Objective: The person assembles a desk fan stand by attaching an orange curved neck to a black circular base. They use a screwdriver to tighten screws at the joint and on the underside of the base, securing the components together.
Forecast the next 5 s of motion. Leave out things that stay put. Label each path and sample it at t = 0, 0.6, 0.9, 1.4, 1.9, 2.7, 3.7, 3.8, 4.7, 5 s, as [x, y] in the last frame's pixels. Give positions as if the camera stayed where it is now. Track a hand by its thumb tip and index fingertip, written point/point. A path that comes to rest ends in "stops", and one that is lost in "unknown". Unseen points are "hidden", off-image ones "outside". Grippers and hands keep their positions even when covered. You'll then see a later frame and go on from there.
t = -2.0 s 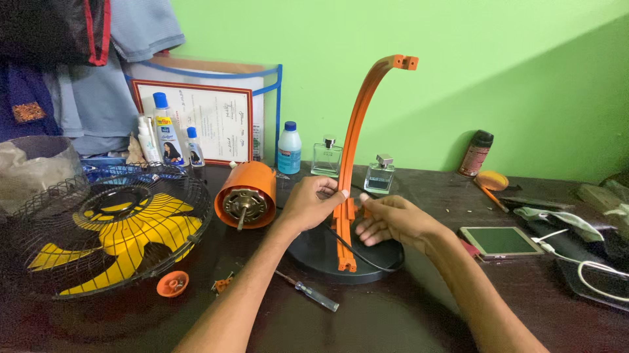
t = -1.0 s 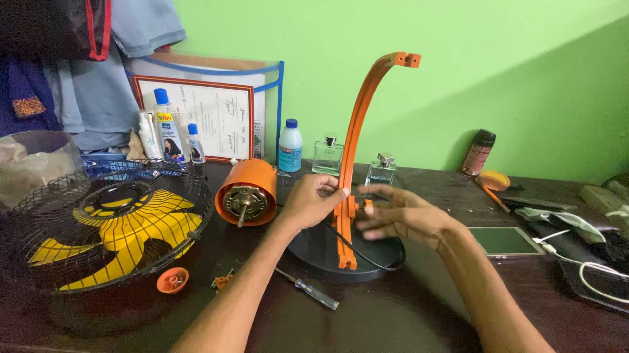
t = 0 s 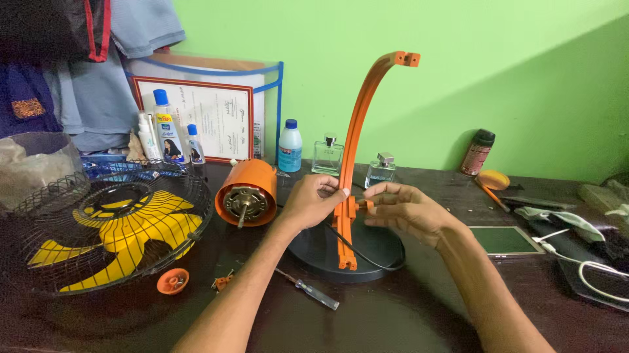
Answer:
orange curved fan neck: [355, 129] [355, 131] [356, 131] [358, 133] [378, 138] [548, 47] [548, 47] [548, 47] [351, 152] [355, 152]
orange knob bolt: [368, 205] [367, 209] [379, 207] [370, 203] [371, 185] [332, 212] [210, 253] stops
left hand: [347, 191]/[343, 191] [348, 192]/[344, 191] [349, 191]/[345, 192] [346, 190]/[343, 191] [345, 201]/[338, 185] [326, 304]/[321, 276] [247, 298]/[241, 279] [269, 297]/[263, 286] [345, 201]/[324, 185] [351, 216]/[329, 192]
right hand: [374, 204]/[367, 196] [373, 207]/[368, 204] [380, 191]/[372, 203] [379, 197]/[367, 199] [379, 193]/[374, 181] [333, 249]/[338, 196] [341, 249]/[345, 210] [373, 220]/[379, 183] [370, 81]/[365, 63] [376, 68]/[378, 69]

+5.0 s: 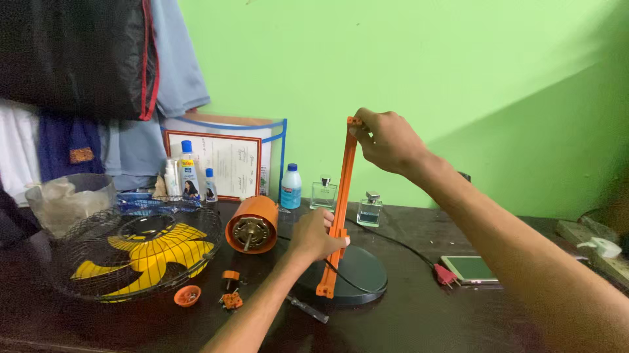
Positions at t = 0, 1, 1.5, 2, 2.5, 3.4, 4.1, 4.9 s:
orange curved fan neck: [344, 188] [337, 185] [331, 213] [321, 236] [327, 198] [327, 192] [336, 245] [327, 206]
left hand: [347, 242]/[329, 223] [346, 233]/[332, 227] [345, 235]/[328, 225] [342, 234]/[334, 228] [341, 234]/[330, 229] [339, 232]/[326, 220] [332, 226]/[328, 226] [336, 223]/[327, 222]
right hand: [358, 129]/[360, 128] [332, 213]/[333, 220] [339, 207]/[342, 214] [341, 196]/[340, 198] [339, 208]/[337, 209] [340, 219]/[338, 216] [344, 183]/[346, 187] [333, 207]/[341, 214]

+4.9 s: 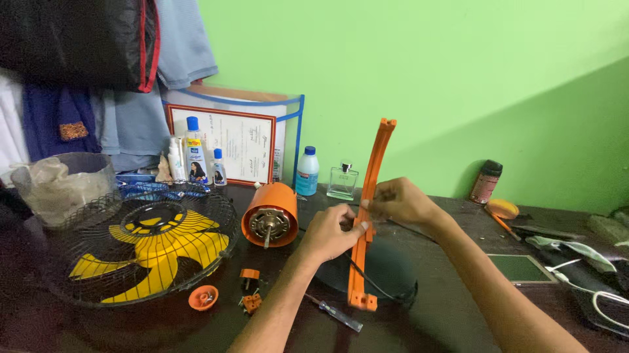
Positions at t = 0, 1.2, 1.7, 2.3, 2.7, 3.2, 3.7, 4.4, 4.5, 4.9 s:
orange curved fan neck: [366, 211] [380, 152] [381, 151] [381, 145] [383, 146] [384, 142] [381, 136] [384, 143] [384, 143] [389, 139]
black circular fan base: [371, 273] [371, 273] [371, 273] [371, 273] [371, 273] [379, 274] [377, 276] [379, 275] [380, 273] [388, 282]
left hand: [366, 225]/[355, 223] [365, 231]/[352, 226] [354, 224]/[351, 227] [365, 229]/[355, 235] [359, 227]/[357, 222] [355, 254]/[359, 215] [359, 252]/[362, 213] [366, 262]/[364, 208] [367, 261]/[365, 207] [380, 270]/[367, 211]
right hand: [364, 207]/[371, 215] [363, 194]/[367, 211] [362, 207]/[366, 218] [368, 209]/[370, 219] [381, 235]/[367, 225] [385, 241]/[370, 226] [382, 246]/[368, 226] [382, 242]/[368, 222] [382, 239]/[368, 224] [379, 220]/[373, 221]

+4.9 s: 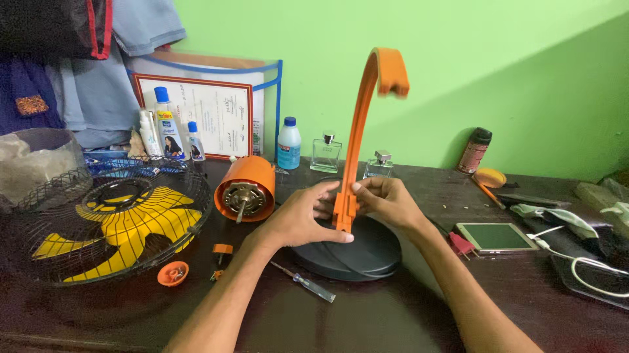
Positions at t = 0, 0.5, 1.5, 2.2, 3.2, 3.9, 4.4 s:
orange curved fan neck: [363, 103] [326, 84] [305, 61] [288, 5] [237, 66] [228, 52] [252, 34]
black circular fan base: [347, 251] [348, 222] [332, 213] [339, 215] [342, 186] [343, 182] [338, 192]
left hand: [349, 239]/[339, 180] [346, 206]/[346, 186] [339, 181]/[335, 161] [342, 182]/[338, 140] [336, 176]/[333, 146] [337, 166]/[329, 135] [334, 163]/[328, 138]
right hand: [353, 190]/[348, 191] [386, 159]/[356, 173] [361, 170]/[345, 182] [369, 160]/[346, 172] [368, 156]/[352, 166] [370, 160]/[352, 154] [381, 151]/[357, 170]

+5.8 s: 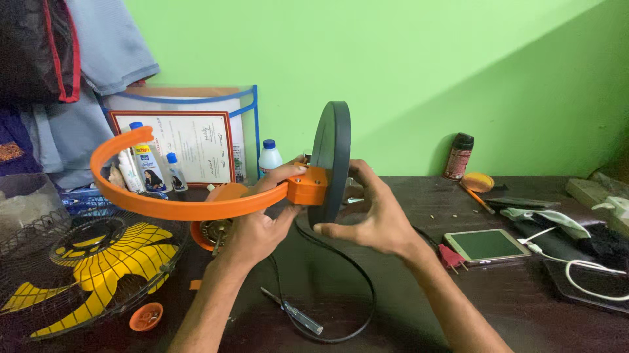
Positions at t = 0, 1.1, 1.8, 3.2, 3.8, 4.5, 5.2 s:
orange curved fan neck: [167, 209] [282, 87] [271, 105] [216, 101] [226, 113] [250, 78] [265, 74]
black circular fan base: [329, 165] [334, 175] [324, 187] [316, 202] [296, 190] [326, 225] [309, 242]
left hand: [305, 203]/[302, 171] [314, 161]/[319, 114] [303, 159]/[324, 146] [307, 156]/[316, 157] [294, 172]/[300, 161] [327, 182]/[324, 174] [327, 211]/[312, 194]
right hand: [321, 229]/[333, 163] [339, 184]/[338, 176] [335, 182]/[330, 181] [330, 191]/[329, 196] [324, 198]/[328, 188] [340, 266]/[348, 256] [311, 319]/[317, 305]

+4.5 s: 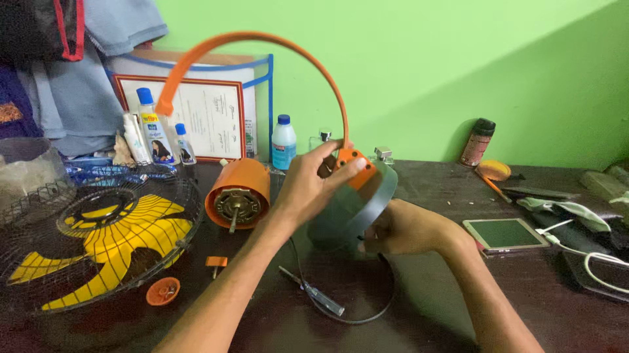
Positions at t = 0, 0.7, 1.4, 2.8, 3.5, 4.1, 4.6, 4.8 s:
orange curved fan neck: [285, 42] [299, 39] [315, 48] [329, 45] [385, 34] [365, 36] [351, 42] [343, 48]
black circular fan base: [353, 208] [333, 224] [325, 237] [337, 252] [339, 256] [339, 253] stops
clear-handled screwdriver: [316, 293] [324, 291] [413, 213] [376, 210] [391, 209] [384, 209] [388, 210] [386, 214]
left hand: [361, 163]/[353, 154] [356, 193]/[338, 175] [352, 207]/[341, 197] [362, 220]/[348, 197] [364, 218]/[347, 196] [362, 211]/[345, 191] [361, 211]/[344, 193] [366, 216]/[345, 199]
right hand: [363, 251]/[371, 240] [337, 302]/[342, 289] [446, 240]/[441, 221] [381, 219]/[392, 236] [391, 211]/[393, 229] [381, 207]/[386, 199] [381, 211]/[387, 200] [373, 211]/[384, 201]

